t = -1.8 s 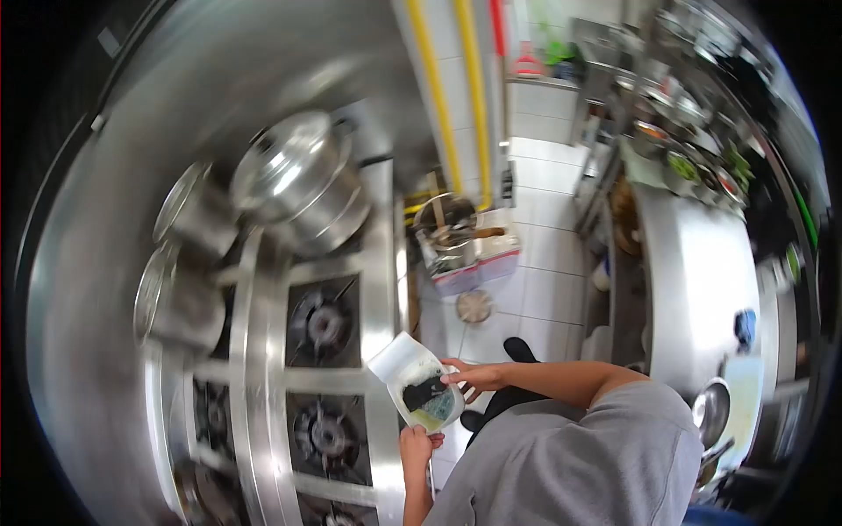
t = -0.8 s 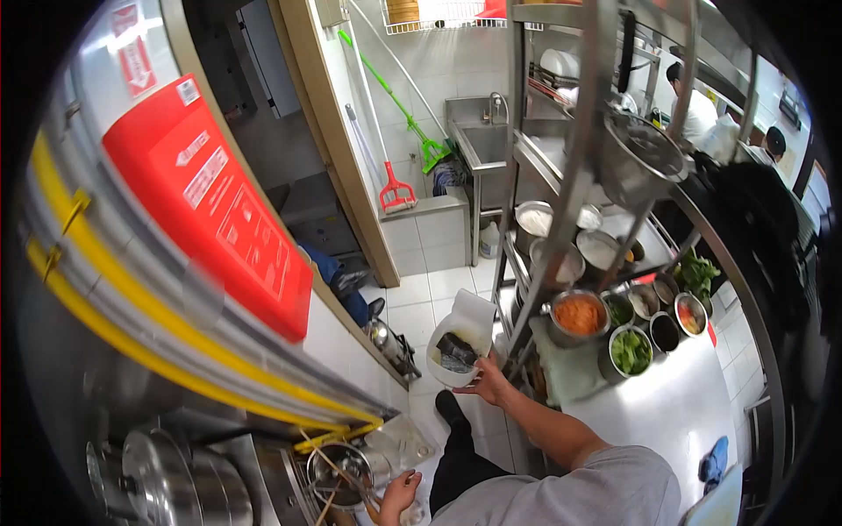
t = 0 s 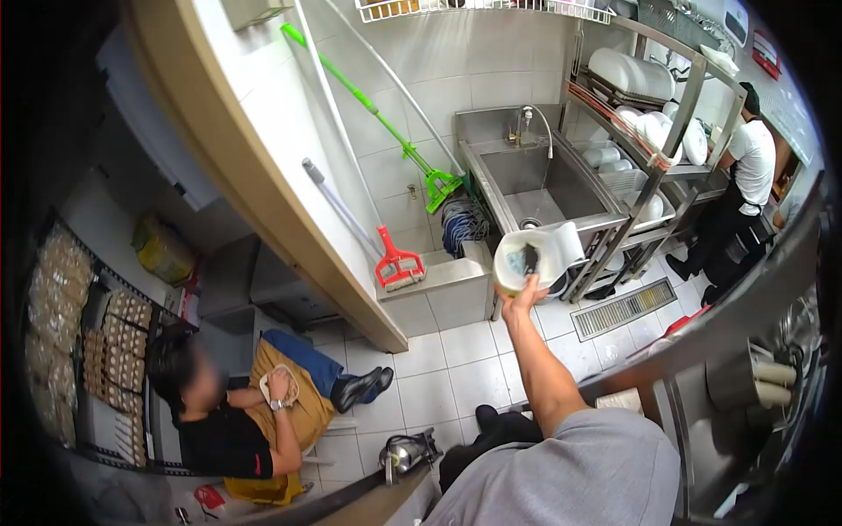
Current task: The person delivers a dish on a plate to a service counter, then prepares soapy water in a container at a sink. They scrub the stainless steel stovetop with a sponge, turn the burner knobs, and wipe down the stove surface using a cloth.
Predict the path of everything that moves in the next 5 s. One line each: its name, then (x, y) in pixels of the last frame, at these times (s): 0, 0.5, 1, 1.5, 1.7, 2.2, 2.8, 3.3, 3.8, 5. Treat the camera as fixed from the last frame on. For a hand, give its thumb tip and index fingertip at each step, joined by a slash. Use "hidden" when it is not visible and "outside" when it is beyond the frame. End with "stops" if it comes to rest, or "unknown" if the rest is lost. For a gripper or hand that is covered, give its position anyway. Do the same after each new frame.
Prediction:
white plastic container with sponges: (530, 260) (558, 164) (573, 126) (555, 110) (553, 113) (554, 114) (568, 110) hidden hidden hidden
left hand: (409, 482)/(415, 481) (374, 373)/(378, 374) (414, 279)/(416, 281) (466, 233)/(465, 239) (466, 237)/(465, 245) (451, 237)/(447, 242) (520, 209)/(527, 211) (542, 386)/(544, 386) (545, 508)/(549, 503) outside
right hand: (529, 276)/(545, 281) (573, 181)/(584, 193) (588, 137)/(585, 149) (564, 117)/(558, 129) (561, 119)/(556, 131) (564, 119)/(568, 124) (540, 280)/(539, 289) (499, 466)/(496, 467) outside unknown

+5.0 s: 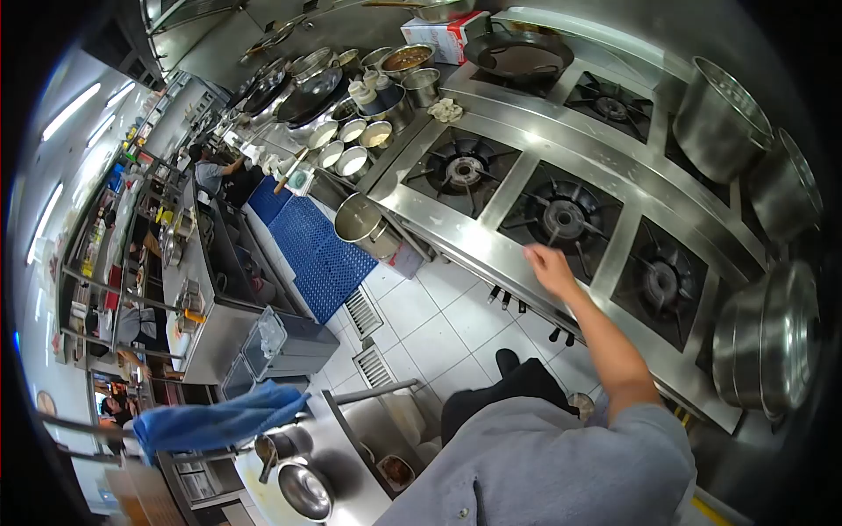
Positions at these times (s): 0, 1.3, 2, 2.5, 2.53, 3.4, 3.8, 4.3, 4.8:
off-white wiping cloth: (445, 110) (505, 124) (700, 235) (595, 169) (596, 169) (561, 114) (610, 128) (724, 213) (741, 198)
left hand: (441, 470)/(440, 468) (377, 273)/(379, 278) (411, 297)/(410, 304) (426, 305)/(422, 310) (427, 307)/(424, 311) (412, 308)/(412, 311) (420, 301)/(418, 308) (433, 281)/(431, 290) (449, 252)/(449, 266)
right hand: (527, 253)/(528, 253) (501, 134)/(500, 125) (703, 228)/(714, 234) (594, 168)/(604, 160) (595, 166)/(605, 157) (545, 110)/(556, 98) (607, 140)/(612, 126) (728, 215)/(730, 212) (733, 197)/(736, 195)

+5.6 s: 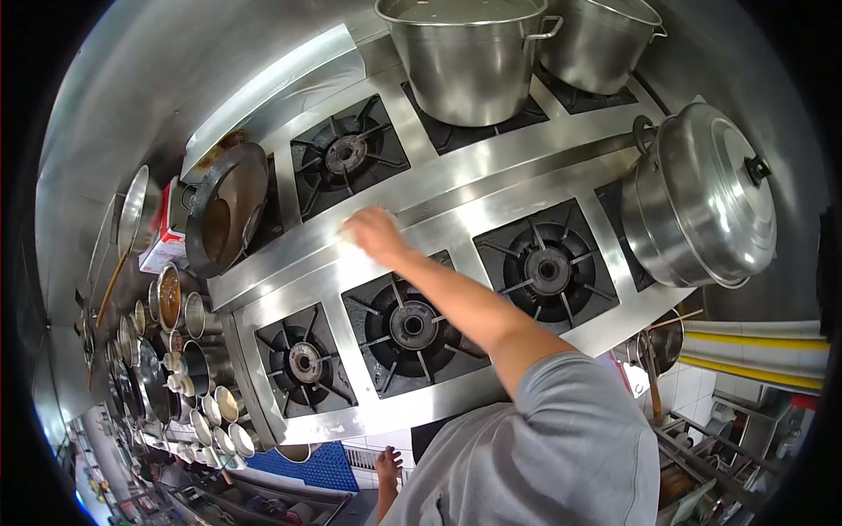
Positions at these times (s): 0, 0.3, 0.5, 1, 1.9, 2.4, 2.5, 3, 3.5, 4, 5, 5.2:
off-white wiping cloth: (354, 230) (554, 174) (541, 189) (305, 288) (323, 261) (492, 192) (510, 182) (471, 217) (505, 372) (493, 370) (351, 389) (332, 317)
left hand: (388, 447)/(395, 448) (412, 474)/(412, 477) (387, 470)/(390, 470) (341, 491)/(342, 487) (317, 453)/(321, 454) (343, 463)/(347, 464) (345, 463)/(349, 464) (358, 465)/(361, 464) (356, 454)/(360, 456) (340, 467)/(343, 466) (337, 484)/(341, 483) (336, 488)/(340, 488)
right hand: (363, 232)/(354, 225) (545, 185)/(554, 173) (524, 193)/(539, 183) (292, 300)/(296, 287) (326, 255)/(347, 252) (492, 180)/(510, 179) (514, 172)/(534, 171) (470, 229)/(462, 215) (509, 395)/(493, 385) (480, 384)/(490, 369) (364, 403)/(354, 386) (342, 329)/(335, 312)

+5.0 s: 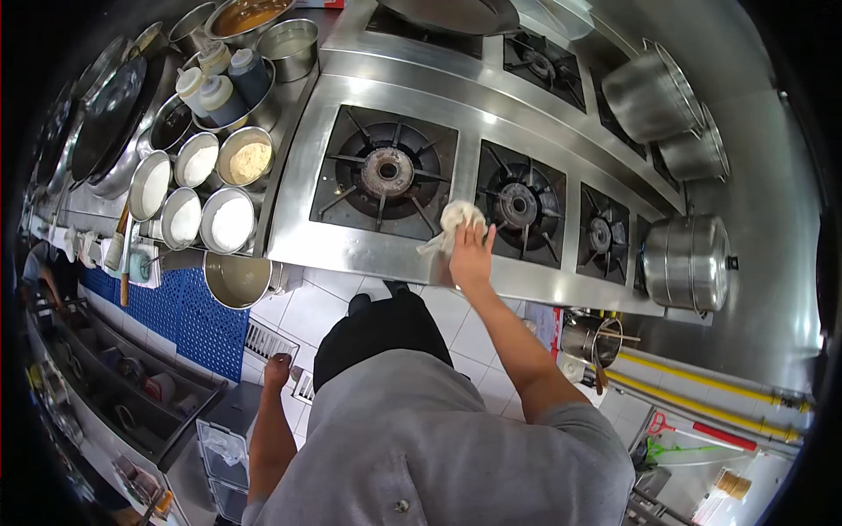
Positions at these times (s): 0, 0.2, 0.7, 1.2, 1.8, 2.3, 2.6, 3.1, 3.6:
off-white wiping cloth: (457, 222) (469, 150) (329, 87) (539, 138) (417, 46) (484, 76) (516, 135) (333, 101) (326, 246)
left hand: (288, 355)/(287, 356) (289, 360)/(288, 361) (349, 408)/(351, 410) (312, 339)/(315, 344) (316, 359)/(322, 365) (337, 371)/(336, 375) (313, 329)/(312, 329) (262, 370)/(263, 372) (255, 331)/(258, 332)
right hand: (460, 244)/(465, 221) (473, 165)/(475, 147) (335, 100)/(328, 93) (543, 145)/(546, 133) (401, 58)/(407, 45) (493, 87)/(491, 73) (503, 132)/(509, 126) (314, 118)/(315, 109) (343, 271)/(330, 255)

